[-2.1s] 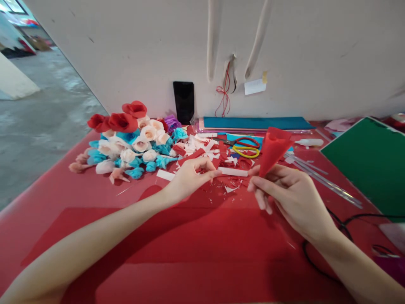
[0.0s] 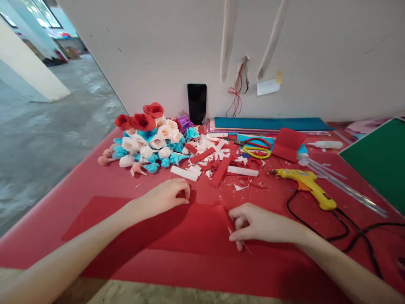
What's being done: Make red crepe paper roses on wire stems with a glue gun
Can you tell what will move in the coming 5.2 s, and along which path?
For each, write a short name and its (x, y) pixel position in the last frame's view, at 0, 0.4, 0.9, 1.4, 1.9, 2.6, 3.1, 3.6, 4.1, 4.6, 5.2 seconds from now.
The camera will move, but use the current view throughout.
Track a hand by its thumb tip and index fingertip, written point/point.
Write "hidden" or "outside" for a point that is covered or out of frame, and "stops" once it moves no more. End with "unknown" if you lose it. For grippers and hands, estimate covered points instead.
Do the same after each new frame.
red crepe paper rose on a wire stem: (213, 222) (211, 223) (246, 219) (288, 191) (261, 195) (253, 194) (249, 188) (250, 189) (254, 183) (261, 180) (260, 180)
red crepe paper petal: (189, 198) (195, 197) (223, 198) (257, 185) (242, 186) hidden hidden hidden hidden hidden hidden
left hand: (188, 198)/(187, 199) (187, 190)/(187, 193) (214, 183)/(222, 181) (259, 192)/(290, 183) (251, 189)/(277, 181) (264, 214)/(279, 178) (264, 206)/(279, 177) (266, 206)/(280, 179) (263, 202)/(279, 189) (251, 190)/(290, 187) (249, 193)/(286, 180)
right hand: (230, 238)/(242, 234) (230, 239)/(245, 232) (240, 212)/(237, 219) (259, 202)/(257, 202) (256, 203)/(257, 217) (257, 203)/(262, 221) (250, 208)/(253, 215) (251, 210)/(252, 217) (254, 209)/(255, 222) (256, 205)/(258, 214) (258, 203)/(257, 206)

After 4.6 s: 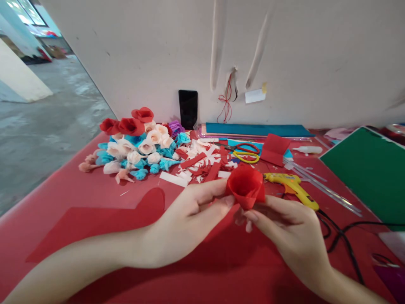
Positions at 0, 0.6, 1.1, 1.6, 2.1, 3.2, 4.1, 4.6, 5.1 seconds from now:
red crepe paper rose on a wire stem: (246, 187) (245, 186) (231, 208) (232, 208) (232, 202) (240, 222) (238, 218) (239, 217) (233, 212)
left hand: (235, 197)/(270, 193) (234, 200)/(267, 186) (228, 218)/(248, 191) (236, 232)/(251, 189) (238, 227)/(254, 180) (239, 233)/(246, 236) (230, 217)/(251, 223) (236, 221)/(248, 226) (232, 216)/(239, 218)
right hand: (242, 211)/(244, 220) (244, 209)/(243, 212) (241, 240)/(247, 243) (240, 245)/(241, 238) (241, 241)/(239, 232) (254, 236)/(251, 237) (252, 231)/(253, 231) (252, 232)/(253, 235) (247, 225)/(258, 231)

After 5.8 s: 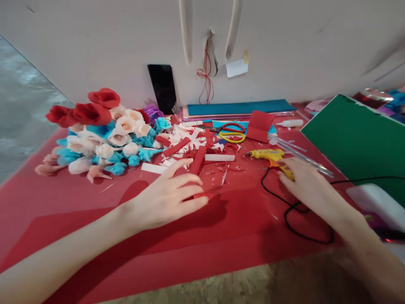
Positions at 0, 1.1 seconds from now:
red crepe paper rose on a wire stem: (204, 198) (193, 200)
yellow hot glue gun: (275, 159) (276, 184)
right hand: (280, 170)/(275, 162) (259, 205)/(271, 193)

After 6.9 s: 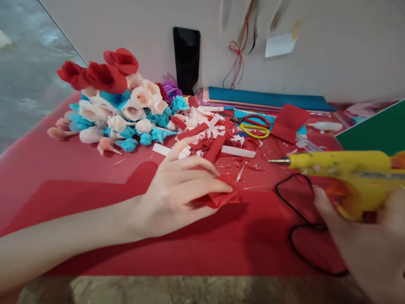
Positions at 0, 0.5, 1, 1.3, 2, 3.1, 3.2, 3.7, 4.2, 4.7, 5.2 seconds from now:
red crepe paper rose on a wire stem: (218, 193) (223, 190) (227, 210) (228, 215) (229, 216) (235, 189) (236, 185) (238, 184) (235, 183) (233, 185) (230, 187)
yellow hot glue gun: (354, 176) (312, 168) stops
left hand: (222, 195)/(226, 191) (220, 196)/(227, 190) (223, 219)/(233, 209) (222, 228)/(235, 214) (219, 224)/(236, 213) (235, 217)/(239, 166) (236, 216)/(238, 193) (234, 212)/(236, 203) (229, 210)/(230, 205) (228, 205)/(227, 203) (228, 199)/(230, 202)
right hand: (313, 186)/(356, 202) (307, 171)/(328, 167) (264, 248)/(247, 242) (280, 249)/(260, 246) (264, 234)/(255, 228) (248, 213)/(245, 206) (246, 214)/(241, 209) (237, 213)/(232, 212) (233, 216)/(233, 213) (231, 219)/(229, 217) (231, 220)/(227, 215)

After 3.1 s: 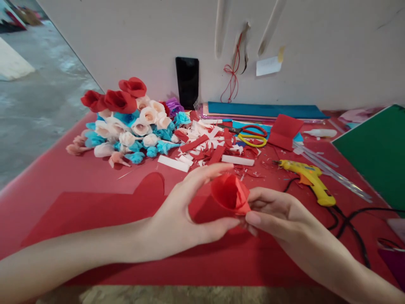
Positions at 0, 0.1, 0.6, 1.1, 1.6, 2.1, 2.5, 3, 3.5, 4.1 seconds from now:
left hand: (233, 220)/(233, 174) (234, 219)/(235, 198) (231, 215)/(233, 207) (227, 213)/(228, 209) (227, 210)/(226, 207) (226, 204)/(228, 207) (227, 211)/(229, 207) (223, 208)/(228, 203) (230, 219)/(235, 208) (233, 220)/(238, 208)
right hand: (243, 215)/(241, 209) (242, 216)/(238, 213) (235, 217)/(231, 216) (231, 219)/(232, 218) (230, 223)/(229, 221) (230, 223)/(227, 219) (230, 220)/(228, 220) (238, 212)/(234, 215) (235, 221)/(235, 219) (236, 221)/(235, 219)

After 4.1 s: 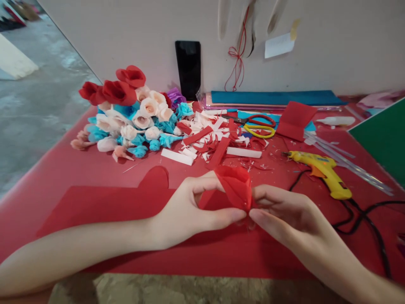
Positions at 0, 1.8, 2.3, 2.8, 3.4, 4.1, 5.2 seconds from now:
red crepe paper rose on a wire stem: (236, 187) (240, 199) (238, 191) (237, 193) (239, 193) (238, 193) (236, 188)
left hand: (242, 215)/(247, 203) (238, 221)/(246, 213) (246, 216)/(249, 210) (245, 220)/(248, 210) (245, 219)/(246, 209) (245, 221)/(245, 214) (243, 210)/(246, 202)
right hand: (245, 216)/(244, 214) (262, 222)/(269, 224) (295, 188)/(284, 184) (258, 208)/(251, 200) (264, 203)/(262, 208) (256, 205)/(253, 207) (285, 209)/(286, 216)

